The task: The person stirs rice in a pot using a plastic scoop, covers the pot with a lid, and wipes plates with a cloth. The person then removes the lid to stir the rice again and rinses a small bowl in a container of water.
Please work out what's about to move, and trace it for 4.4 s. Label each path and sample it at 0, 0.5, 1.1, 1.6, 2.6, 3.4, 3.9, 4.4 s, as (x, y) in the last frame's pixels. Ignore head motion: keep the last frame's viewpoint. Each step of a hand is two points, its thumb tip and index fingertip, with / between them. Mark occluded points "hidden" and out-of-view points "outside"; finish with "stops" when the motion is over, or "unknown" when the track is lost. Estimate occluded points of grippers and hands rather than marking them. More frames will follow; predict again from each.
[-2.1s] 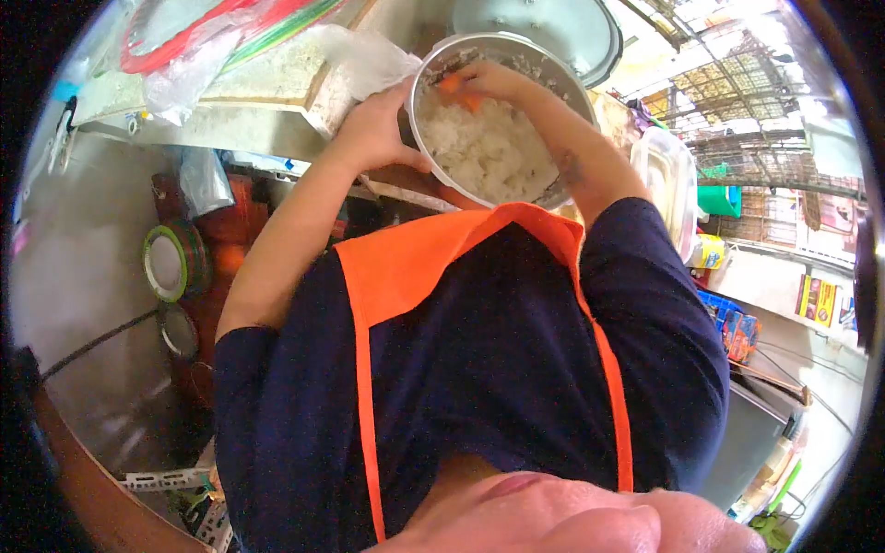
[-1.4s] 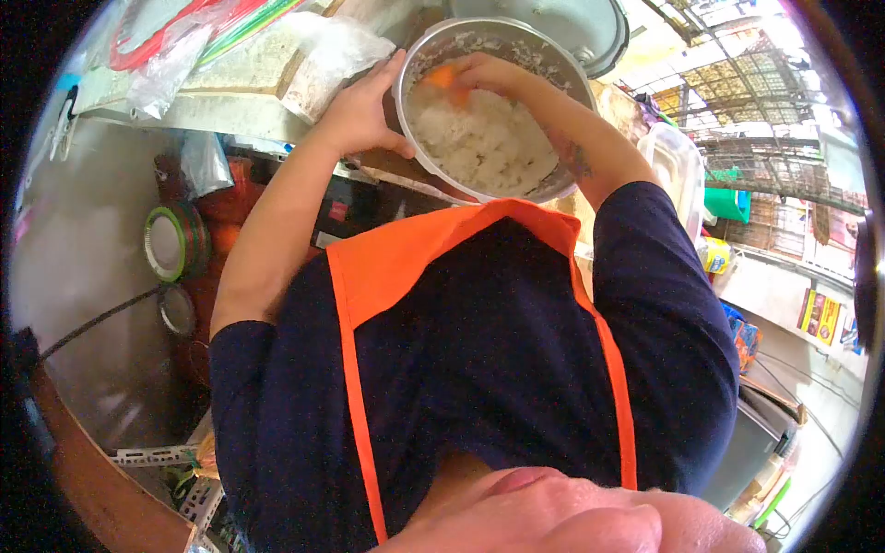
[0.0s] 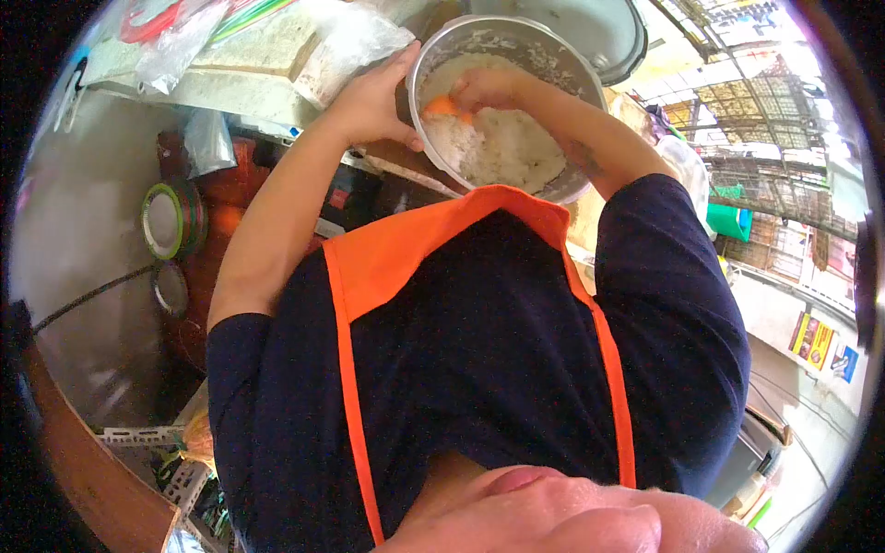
orange plastic scoop: (444, 109) (504, 101) (478, 127) (482, 67) (544, 103) (482, 140) stops
left hand: (414, 139)/(415, 44) (415, 140)/(415, 45) (416, 148)/(417, 46) (415, 152)/(416, 50) (418, 152)/(413, 53) (421, 148)/(421, 65) (512, 122)/(529, 114) (553, 128)/(558, 120)
right hand: (464, 115)/(460, 117) (524, 114)/(529, 119) (489, 147)/(487, 143) (469, 111)/(469, 107) (521, 125)/(528, 122) (532, 163)/(521, 146) (626, 148)/(593, 150) (654, 171)/(616, 167)

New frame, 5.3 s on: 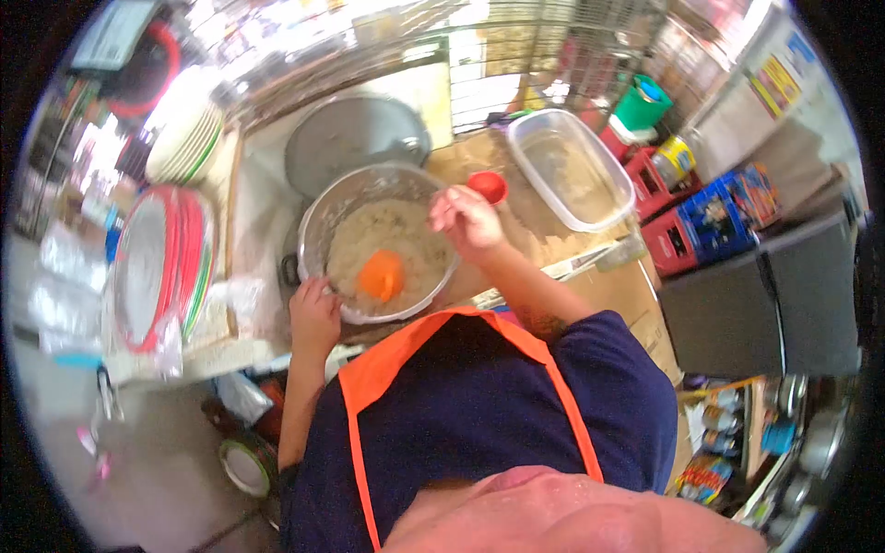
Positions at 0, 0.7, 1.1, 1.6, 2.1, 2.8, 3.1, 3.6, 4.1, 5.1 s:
large metal rice pot: (380, 243) (380, 243) (380, 243) (380, 243) (373, 302) (377, 269) (385, 270) (355, 279) stops
round metal pot lid: (357, 138) (335, 148) (336, 153) (362, 232) (356, 223) stops
left hand: (338, 303)/(335, 297) (320, 377)/(315, 369) (322, 393)/(316, 388) (330, 355)/(326, 349) (333, 334)/(322, 309) (336, 285)/(325, 270) (338, 297)/(322, 282) (347, 418)/(346, 416) (313, 457)/(312, 458) (265, 462)/(244, 455)
right hand: (449, 193)/(437, 211) (341, 123)/(338, 94) (346, 117)/(331, 113) (386, 306)/(358, 301) (419, 318)/(400, 274) (420, 261)/(437, 202) (419, 261)/(439, 213) (716, 333)/(713, 320) (303, 400)/(309, 399) (354, 424)/(356, 411)

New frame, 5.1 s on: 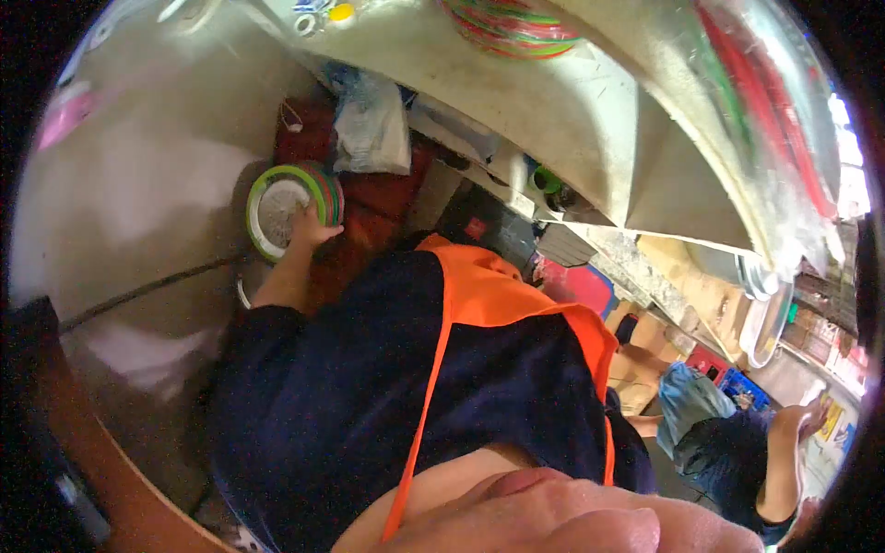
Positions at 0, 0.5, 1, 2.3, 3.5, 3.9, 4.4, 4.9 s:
maroon and white patterned cloth: hidden hidden hidden (469, 110) (300, 223) (343, 254) (360, 262) (361, 247)
gray-rimmed foil-lined plate: (249, 288) (249, 288) (249, 288) (249, 288) (249, 288) (265, 299) (238, 294) (364, 242)
left hand: (338, 228)/(311, 197) (336, 211)/(307, 179) (321, 216)/(295, 183) (305, 205)/(288, 173) (240, 223)/(238, 217) (260, 277)/(259, 254) (226, 280)/(233, 270) (335, 199)/(345, 182)
right hand: (510, 293)/(517, 279) (467, 259)/(474, 251) (444, 279)/(448, 279) (475, 95)/(493, 82) (304, 202)/(305, 192) (345, 256)/(346, 240) (366, 272)/(362, 254) (386, 232)/(395, 219)

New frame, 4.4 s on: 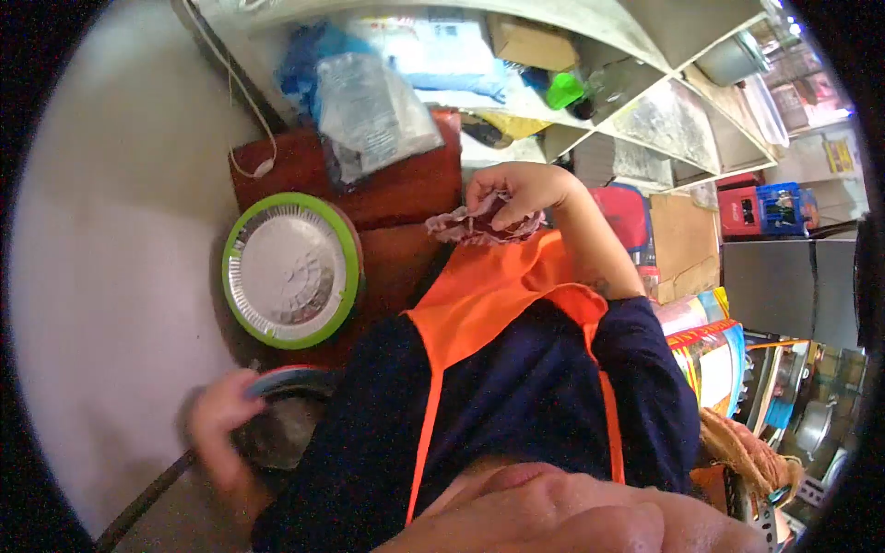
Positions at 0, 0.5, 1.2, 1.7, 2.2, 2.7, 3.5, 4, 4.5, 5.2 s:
maroon and white patterned cloth: (481, 224) (484, 171) (495, 216) (510, 202) (560, 218) (553, 209) (499, 189) (637, 176) (748, 193) (689, 124)
gray-rimmed foil-lined plate: (288, 418) (473, 180) (489, 229) (471, 225) (472, 216) (280, 273) (271, 262) stops
red-rimmed foil-lined plate: hidden hidden hidden hidden (519, 282) (475, 216) (511, 164) (609, 169) (721, 129) (482, 142)
left hand: (257, 408)/(261, 387) (392, 153)/(386, 139) (447, 196)/(447, 204) (436, 218)/(424, 204) (413, 174)/(401, 160) (209, 251)/(196, 232) (459, 134)/(463, 130) (577, 121)/(571, 105) (687, 55)/(680, 39) (428, 170)/(413, 179)
right hand: (500, 230)/(477, 210) (529, 120)/(534, 92) (460, 239)/(457, 209) (513, 214)/(517, 186) (551, 221)/(535, 214) (547, 208)/(547, 208) (492, 223)/(482, 191) (648, 161)/(638, 157) (769, 183)/(757, 171) (705, 138)/(695, 123)

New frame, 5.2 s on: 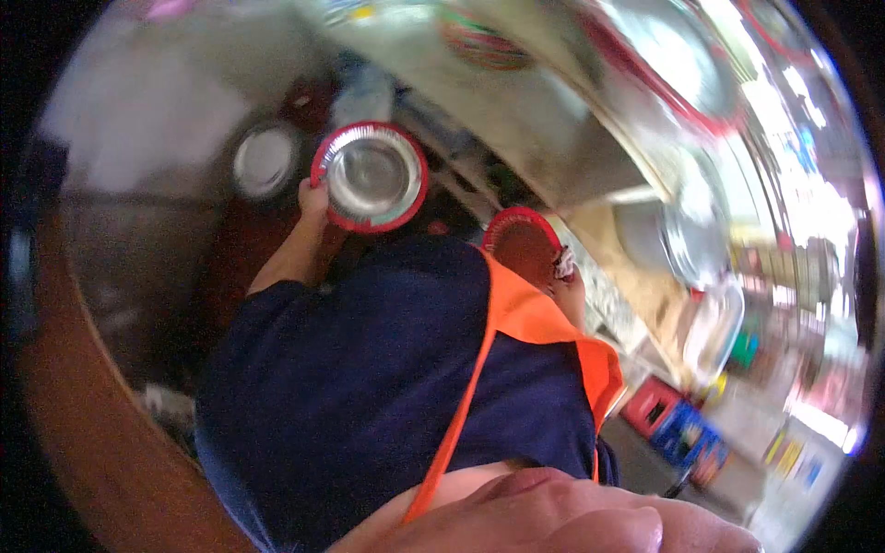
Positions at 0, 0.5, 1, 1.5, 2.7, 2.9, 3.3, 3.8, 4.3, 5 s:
round metal pot lid: (698, 228) (698, 228) (698, 228) (698, 228) hidden hidden hidden hidden hidden (709, 212)
maroon and white patterned cloth: (564, 263) (517, 193) (517, 133) (430, 139) (414, 125) (414, 125) (426, 127) (423, 121) hidden hidden
red-rimmed foil-lined plate: (369, 177) (264, 150) (264, 150) (264, 150) hidden hidden hidden hidden hidden hidden
red-rimmed foil-lined plate: (523, 246) (459, 183) (447, 152) (373, 145) (268, 153) stops
left hand: (327, 175)/(323, 175) (259, 179)/(261, 192) (405, 120)/(418, 116) (319, 129)/(333, 126) (352, 177)/(355, 181) (390, 171)/(392, 172) (446, 144)/(442, 134) (451, 147)/(446, 137) (479, 114)/(472, 101) (464, 215)/(465, 208)
right hand: (555, 277)/(562, 263) (503, 200)/(510, 187) (472, 139)/(475, 118) (401, 170)/(392, 143) (436, 170)/(432, 175) (469, 213)/(468, 214) (541, 334)/(537, 332) (523, 298)/(517, 299) (519, 328)/(516, 335) (723, 221)/(726, 221)

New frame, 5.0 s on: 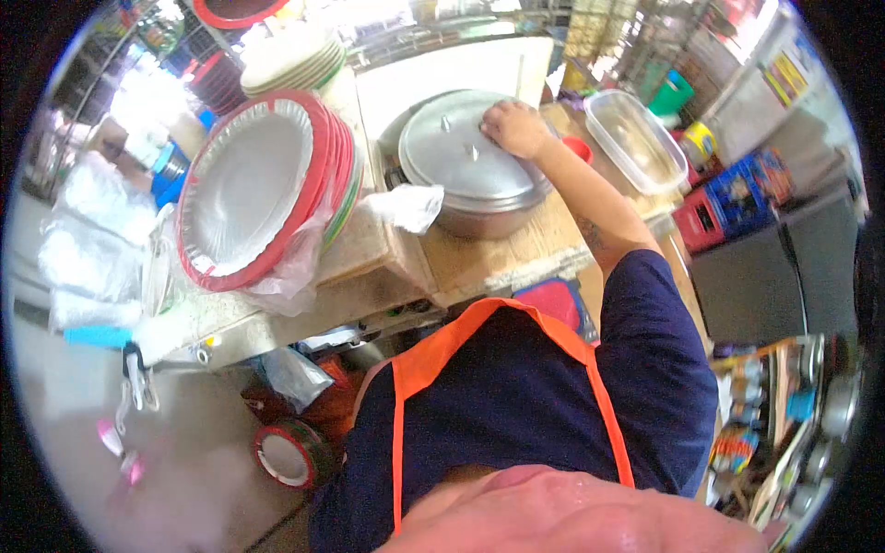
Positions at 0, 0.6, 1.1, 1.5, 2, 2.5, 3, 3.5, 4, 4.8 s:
large metal rice pot: (481, 214) (507, 184) (506, 172) (503, 176) (495, 184) (491, 184) (493, 183) (495, 185) (482, 191) (482, 191)
orange plastic scoop: hidden (528, 179) (528, 179) (500, 199) (467, 197) (489, 225) (476, 197) (487, 211) (510, 181) (525, 203)
round metal pot lid: (470, 145) (480, 128) (458, 111) stops
left hand: (401, 365)/(399, 356) (465, 208)/(460, 210) (484, 226)/(477, 229) (484, 225)/(474, 227) (474, 238)/(428, 215) (474, 238)/(426, 212) (475, 239)/(425, 216) (475, 242)/(426, 219) (79, 248)/(75, 246) unknown
right hand: (488, 127)/(492, 119) (479, 88)/(479, 86) (449, 83)/(450, 84) (518, 218)/(512, 218) (485, 203)/(488, 202) (506, 222)/(507, 222) (478, 185)/(485, 188) (494, 190)/(504, 193) (528, 154)/(535, 166) (562, 187)/(561, 205)

